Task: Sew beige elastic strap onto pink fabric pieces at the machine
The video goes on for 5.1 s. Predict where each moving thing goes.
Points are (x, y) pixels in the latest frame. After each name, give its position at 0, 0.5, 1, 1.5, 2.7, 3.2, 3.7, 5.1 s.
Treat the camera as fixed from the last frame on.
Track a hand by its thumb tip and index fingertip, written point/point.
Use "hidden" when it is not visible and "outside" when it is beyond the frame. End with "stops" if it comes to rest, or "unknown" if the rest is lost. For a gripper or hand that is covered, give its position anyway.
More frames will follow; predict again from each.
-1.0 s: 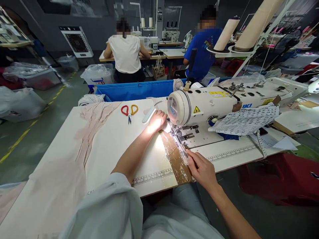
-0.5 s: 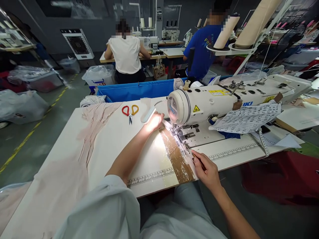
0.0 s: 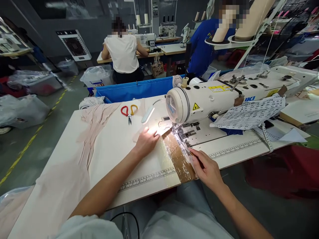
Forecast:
wooden-handled awl: (196, 158) (177, 148) (178, 147) (162, 137) (168, 133) stops
pink fabric piece: (155, 127) (156, 137) (158, 136) (158, 138) (156, 137) (155, 137) (158, 142) (158, 142)
left hand: (164, 134)/(164, 139) (164, 147)/(169, 146) (165, 148)/(170, 146) (163, 142)/(164, 145) (155, 134)/(157, 138) (157, 119)/(158, 121) (168, 128)/(168, 128) (164, 129)/(164, 128)
right hand: (201, 155)/(195, 147) (186, 148)/(181, 143) (187, 148)/(181, 143) (176, 139)/(170, 137) (170, 134)/(173, 136) (171, 139)/(170, 141) (169, 136)/(171, 138) (170, 136)/(171, 140)

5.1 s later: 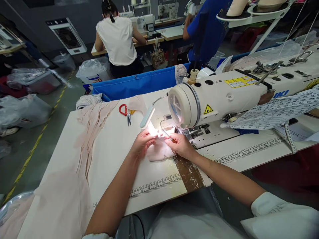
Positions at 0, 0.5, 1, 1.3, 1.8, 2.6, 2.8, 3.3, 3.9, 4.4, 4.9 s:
pink fabric piece: (159, 147) (158, 136) (158, 137) (158, 136) (158, 136) (158, 138) (158, 138) (159, 138) (156, 134) (155, 134) (147, 117)
left hand: (166, 133)/(166, 130) (167, 146)/(169, 145) (168, 146)/(169, 145) (169, 144)/(169, 146) (168, 143)/(168, 145) (163, 132)/(165, 136) (164, 132)/(165, 138) (164, 136)/(165, 139) (161, 145)/(164, 145) (160, 144)/(164, 145) (160, 118)/(158, 116)
right hand: (172, 140)/(175, 144) (175, 136)/(173, 135) (175, 135)/(172, 133) (176, 135)/(173, 133) (176, 135)/(173, 132) (177, 142)/(176, 145) (177, 142)/(179, 146) (174, 140)/(172, 142) (177, 133)/(172, 131) (176, 133)/(172, 132) (173, 140)/(167, 137)

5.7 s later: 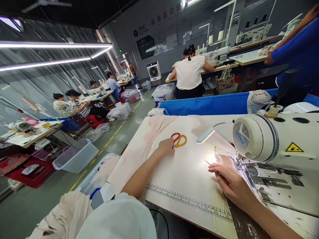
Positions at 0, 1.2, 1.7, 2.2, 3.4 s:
red and yellow scissors: (177, 141) outside outside stops
wooden-handled awl: (218, 173) outside outside hidden (193, 197)
left hand: (180, 148)/(181, 143) (151, 169)/(149, 162) (148, 168)/(146, 164) (142, 162)/(142, 161) outside
right hand: (224, 171)/(217, 171) outside outside unknown

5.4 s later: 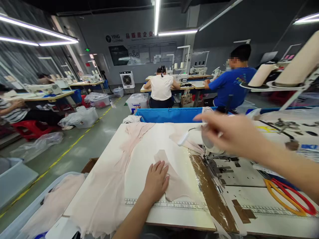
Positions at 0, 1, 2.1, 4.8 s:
pink fabric piece: (172, 179) (173, 176) (210, 206) (220, 206)
left hand: (174, 175)/(176, 165) (174, 174)/(177, 165) (203, 189)/(198, 172) (218, 177)/(214, 164)
right hand: (211, 125)/(205, 121) (226, 76)/(230, 86) outside unknown

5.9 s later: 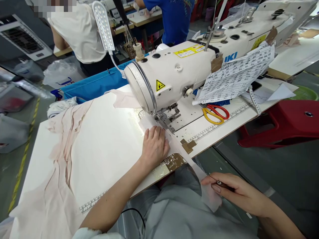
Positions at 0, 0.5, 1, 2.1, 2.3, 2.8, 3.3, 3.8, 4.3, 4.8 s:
wooden-handled awl: (223, 185) (208, 173) (199, 161) (200, 167) (204, 170) (209, 169) (211, 179) (185, 168) (171, 133) (168, 132)
pink fabric piece: (174, 145) (174, 143) (174, 141) (174, 148) (176, 148) (177, 146) (177, 148) (166, 144) (163, 140) (163, 141)
left hand: (174, 138)/(173, 129) (175, 137)/(173, 128) (169, 134)/(169, 125) (166, 132)/(168, 124) (168, 135)/(171, 126) (168, 136)/(171, 127) (166, 131)/(169, 124) (164, 122)/(164, 124) stops
right hand: (218, 183)/(207, 184) (205, 172)/(196, 172) (198, 161)/(190, 157) (200, 163)/(194, 165) (203, 167)/(197, 169) (208, 165)/(200, 164) (205, 178)/(189, 169) (189, 167)/(181, 167) (180, 135)/(174, 130) (177, 134)/(172, 129)

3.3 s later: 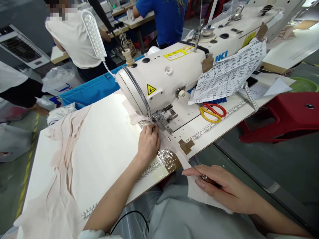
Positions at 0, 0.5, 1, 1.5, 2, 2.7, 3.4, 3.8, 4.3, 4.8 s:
wooden-handled awl: (208, 180) (183, 170) (168, 135) (165, 133) (166, 134) (212, 171) (214, 169) (206, 158) (198, 162) (191, 153)
pink fabric piece: (175, 149) (164, 146) (162, 143) (161, 143) (162, 143) (180, 151) (186, 157) (188, 158) (180, 156) (177, 152)
left hand: (163, 133)/(166, 126) (161, 124)/(162, 126) (162, 125)/(162, 126) (161, 124)/(161, 125) (160, 124)/(160, 127) (163, 131)/(168, 129) (160, 136)/(169, 128) (158, 134)/(168, 126) (161, 135)/(169, 126) (160, 131)/(167, 125)
right hand: (202, 179)/(187, 170) (186, 169)/(180, 169) (177, 136)/(172, 131) (175, 135)/(170, 131) (175, 136)/(171, 130) (216, 169)/(206, 170) (215, 167)/(207, 166) (205, 160)/(201, 160) (199, 162)/(193, 159) (195, 152)/(188, 149)

